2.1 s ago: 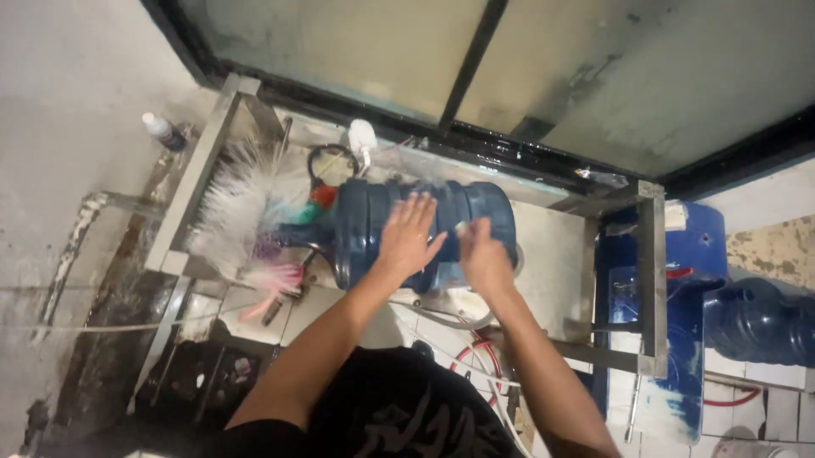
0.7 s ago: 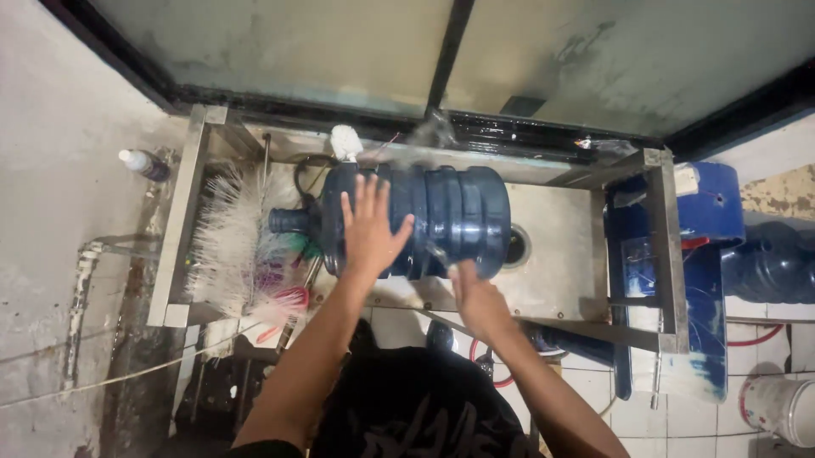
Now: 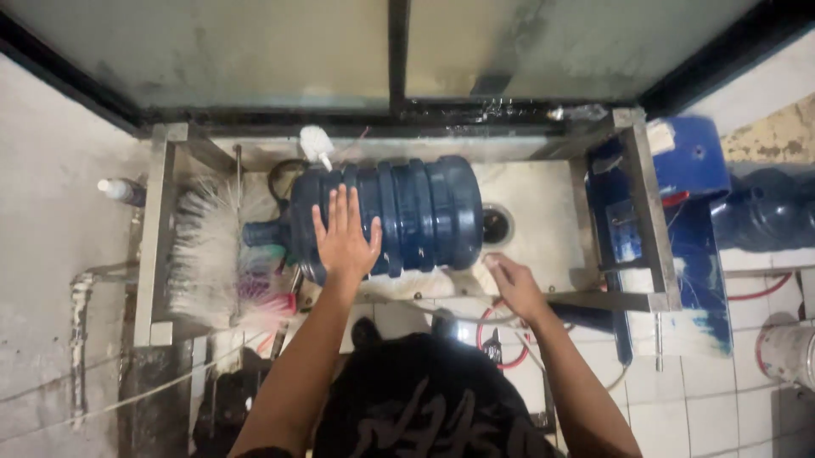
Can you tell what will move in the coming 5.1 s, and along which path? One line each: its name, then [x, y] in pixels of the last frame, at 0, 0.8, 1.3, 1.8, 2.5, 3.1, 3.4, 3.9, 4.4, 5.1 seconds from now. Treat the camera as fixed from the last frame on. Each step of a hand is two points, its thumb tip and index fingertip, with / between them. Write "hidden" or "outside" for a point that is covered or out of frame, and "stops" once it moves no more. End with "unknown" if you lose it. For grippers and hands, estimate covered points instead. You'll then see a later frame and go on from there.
blue water jug with label: [378, 219] [383, 219] [383, 219] [383, 219] [383, 219] [383, 219] [385, 222] [362, 245] [522, 372] outside
white hose: [494, 303] [522, 264] [535, 262] [569, 232] [531, 242] [529, 249] stops
left hand: [375, 221]/[349, 188] [524, 307]/[514, 285] [543, 209]/[538, 222] [426, 321]/[427, 316] [366, 380]/[371, 372] [281, 297]/[279, 292] [280, 224]/[302, 224] [262, 224]/[251, 206] [424, 267]/[424, 261] [597, 402]/[628, 428]
right hand: [492, 261]/[489, 255] [536, 196]/[521, 203] [558, 289]/[560, 266] [573, 183]/[577, 157] [512, 157]/[518, 146] [491, 225]/[495, 212] [462, 228]/[474, 213] [471, 287]/[484, 276] outside outside

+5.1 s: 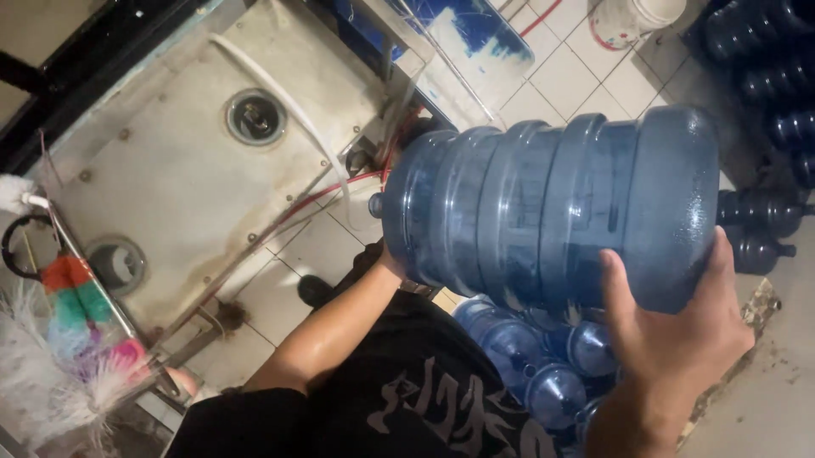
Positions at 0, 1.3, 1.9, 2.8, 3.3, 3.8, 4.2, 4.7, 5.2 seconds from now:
blue water jug with label: [541, 214] [540, 235] [583, 202] [570, 188] [567, 190] [565, 187] [575, 185] [568, 181] [538, 119]
left hand: [409, 196]/[443, 194] [491, 154]/[457, 149] [532, 141]/[513, 139] [519, 135]/[493, 140] [516, 136]/[487, 147] [521, 132]/[494, 138] [530, 129]/[501, 133] [517, 127]/[483, 131] [470, 60]/[453, 73]
right hand: [612, 256]/[710, 236] [622, 305]/[606, 309] [648, 236]/[642, 248] [638, 213]/[634, 226] [640, 214]/[641, 232] [635, 220]/[627, 235] [643, 218]/[637, 234] [634, 207]/[628, 222] [611, 133]/[618, 145]

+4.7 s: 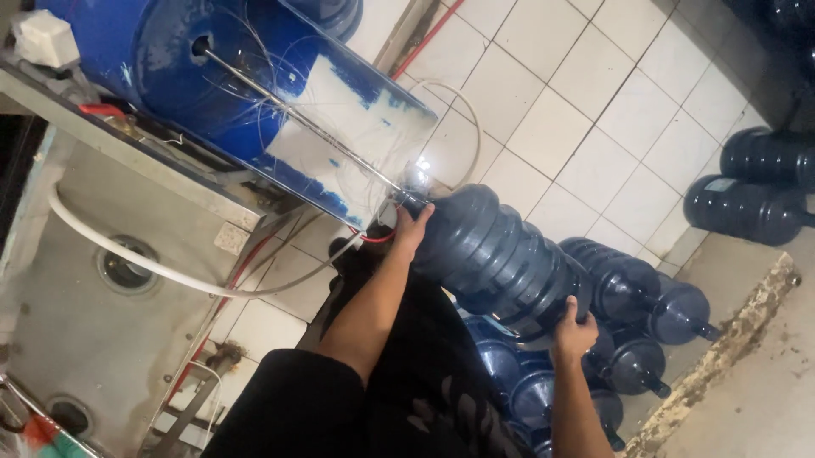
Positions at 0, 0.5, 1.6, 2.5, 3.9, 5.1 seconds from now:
blue water jug with label: [499, 261] [447, 207] [304, 141] [332, 136] [330, 133] [343, 136]
left hand: [433, 202]/[402, 197] [354, 141]/[346, 145] [4, 30]/outside [5, 35]/outside [4, 31]/outside [10, 33]/outside
right hand: [572, 296]/[569, 307] [525, 241]/[543, 240] [377, 186]/[403, 173] [432, 127]/[443, 116] [435, 168]/[424, 161] [367, 241]/[420, 221]

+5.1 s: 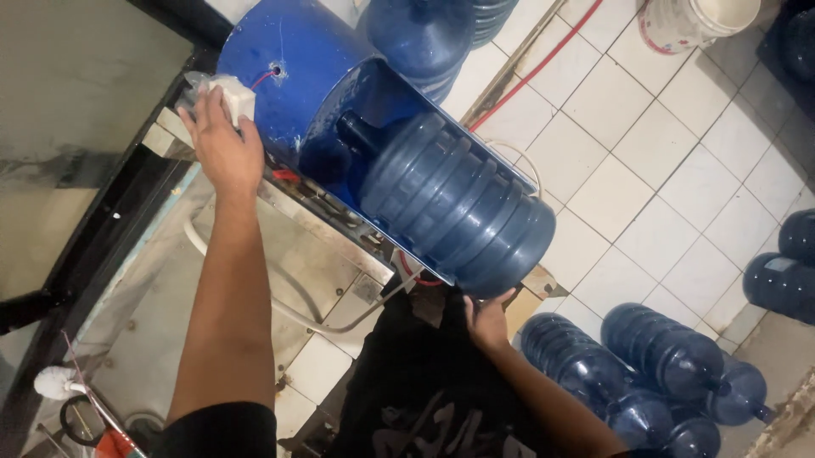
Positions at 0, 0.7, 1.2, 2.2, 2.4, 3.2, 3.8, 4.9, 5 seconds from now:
left hand: [244, 119]/[218, 88] [241, 117]/[218, 87] [236, 119]/[218, 90] [238, 117]/[225, 90] [238, 117]/[227, 90] [241, 117]/[230, 89] [240, 120]/[226, 91] [240, 115]/[217, 84] [259, 114]/[242, 85]
right hand: [464, 299]/[516, 286] [529, 228]/[554, 225] [534, 189]/[522, 203] [478, 286]/[534, 267] [495, 282]/[541, 252] [514, 278]/[491, 291] [542, 192]/[531, 198] [485, 301]/[515, 273] [500, 281]/[539, 253]

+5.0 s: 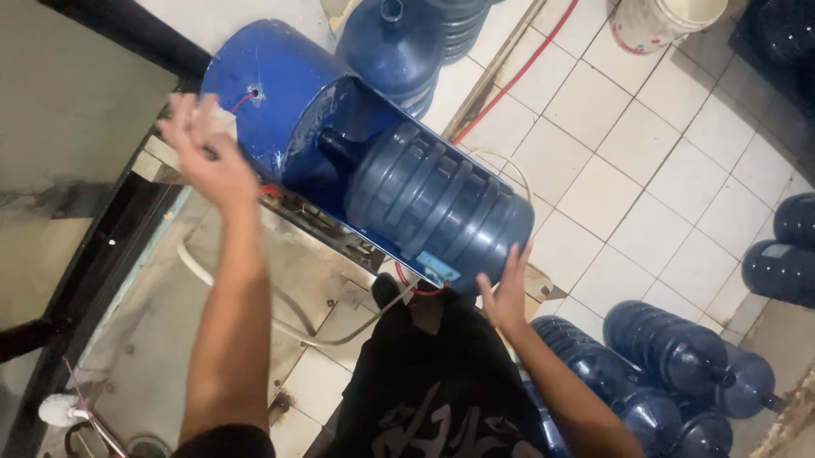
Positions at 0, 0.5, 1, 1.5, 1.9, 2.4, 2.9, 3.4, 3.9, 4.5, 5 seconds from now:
blue water jug with label: [434, 207] [439, 209] [435, 213] [436, 212] [440, 210] [433, 212] [438, 215] [433, 217] [428, 210] [431, 216] [431, 226]
left hand: [230, 125]/[213, 98] [410, 155]/[386, 127] [459, 206]/[448, 170] [457, 282]/[458, 241] [463, 285]/[458, 241] [512, 209]/[493, 183] [481, 245]/[478, 214] [443, 223]/[418, 187] [466, 193]/[443, 161] [466, 199]/[450, 172] [444, 239]/[430, 205]
right hand: [480, 275]/[516, 245] [524, 187]/[507, 199] [517, 233]/[531, 222] [484, 287]/[522, 257] [499, 257]/[526, 226] [531, 198]/[526, 202] [497, 242]/[535, 232] [464, 289]/[516, 258] [512, 203]/[528, 204] [510, 220]/[522, 223] [489, 261]/[525, 244]

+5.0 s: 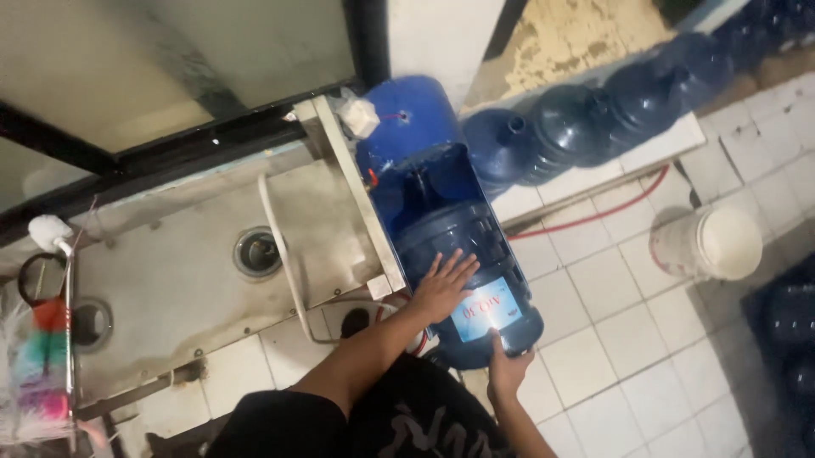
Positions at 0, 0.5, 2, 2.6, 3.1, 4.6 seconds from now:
left hand: [471, 294]/[476, 263] [494, 277]/[494, 249] [510, 272]/[505, 245] [499, 275]/[492, 228] [467, 270]/[464, 223] [477, 222]/[451, 189]
right hand: [494, 333]/[524, 340] [520, 309]/[515, 320] [534, 300]/[518, 305] [476, 296]/[516, 280] [454, 306]/[499, 287] [519, 312]/[515, 322]

